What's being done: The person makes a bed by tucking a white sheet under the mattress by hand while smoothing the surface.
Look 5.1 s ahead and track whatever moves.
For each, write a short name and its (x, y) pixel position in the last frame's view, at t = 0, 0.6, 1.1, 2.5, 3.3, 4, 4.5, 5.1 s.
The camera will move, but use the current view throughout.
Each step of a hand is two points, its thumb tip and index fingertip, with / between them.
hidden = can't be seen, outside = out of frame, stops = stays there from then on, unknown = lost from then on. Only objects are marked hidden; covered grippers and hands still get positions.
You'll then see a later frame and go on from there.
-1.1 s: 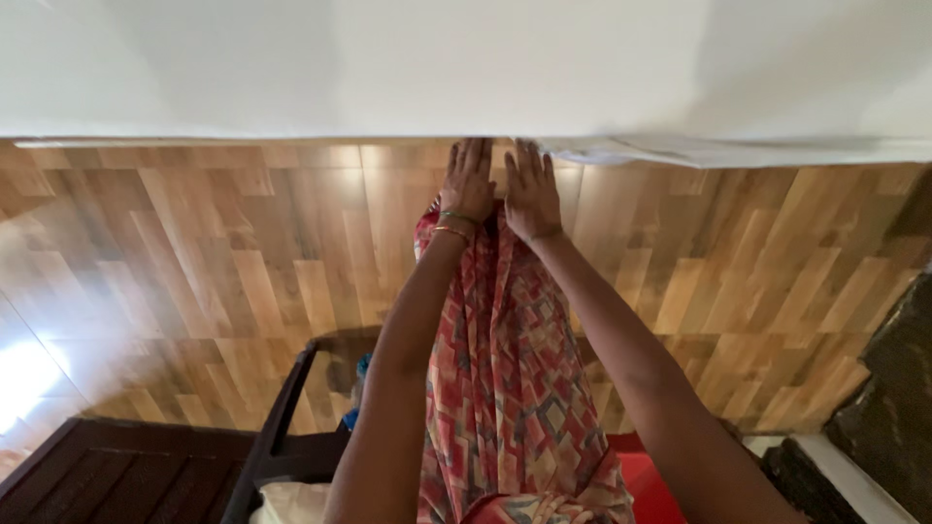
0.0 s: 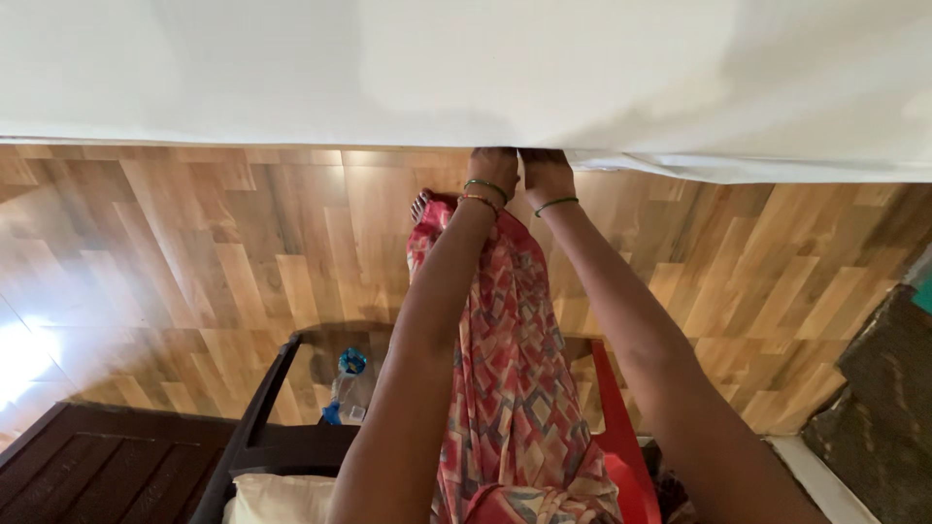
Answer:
white bed sheet: (495, 79) (513, 89) (541, 100) (538, 84) (502, 83) (487, 30) (510, 56) (555, 90)
left hand: (515, 181)/(506, 154) (500, 184)/(484, 149) (561, 153)/(550, 138) (531, 176)/(531, 155) (507, 178)/(500, 138) (502, 172)/(498, 160) (507, 170)/(498, 164) (534, 161)/(513, 153)
right hand: (526, 170)/(521, 142) (515, 216)/(511, 185) (552, 200)/(574, 160) (553, 165)/(547, 149) (524, 189)/(526, 143) (515, 174)/(518, 164) (525, 183)/(522, 170) (575, 227)/(571, 192)

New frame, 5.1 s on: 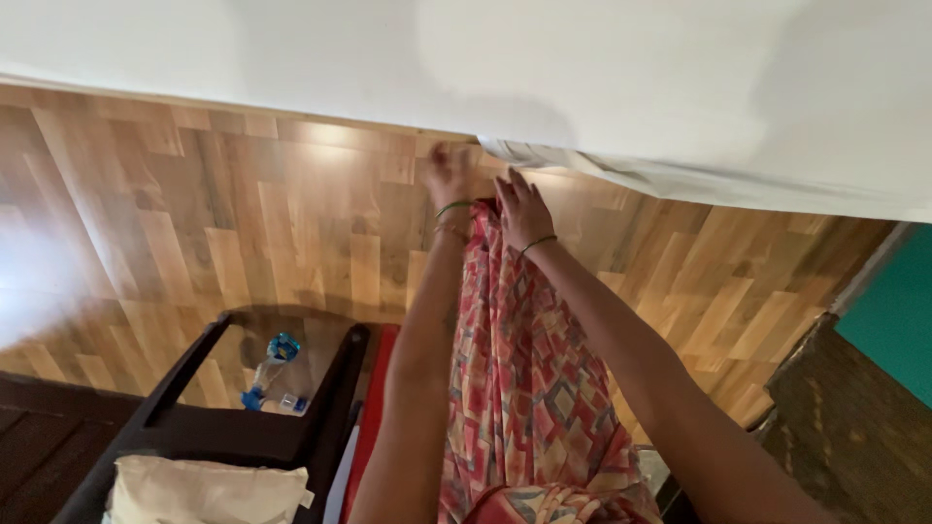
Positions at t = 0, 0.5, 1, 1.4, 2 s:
white bed sheet: (488, 70) (499, 76) (507, 70) (500, 69) (499, 78)
left hand: (463, 142)/(443, 131) (532, 157)/(514, 139) (525, 169)/(514, 156) (517, 172)/(520, 130) (526, 168)/(515, 130)
right hand: (504, 215)/(501, 178) (541, 175)/(553, 139) (544, 169)/(538, 140) (543, 173)/(543, 128) (538, 178)/(534, 135)

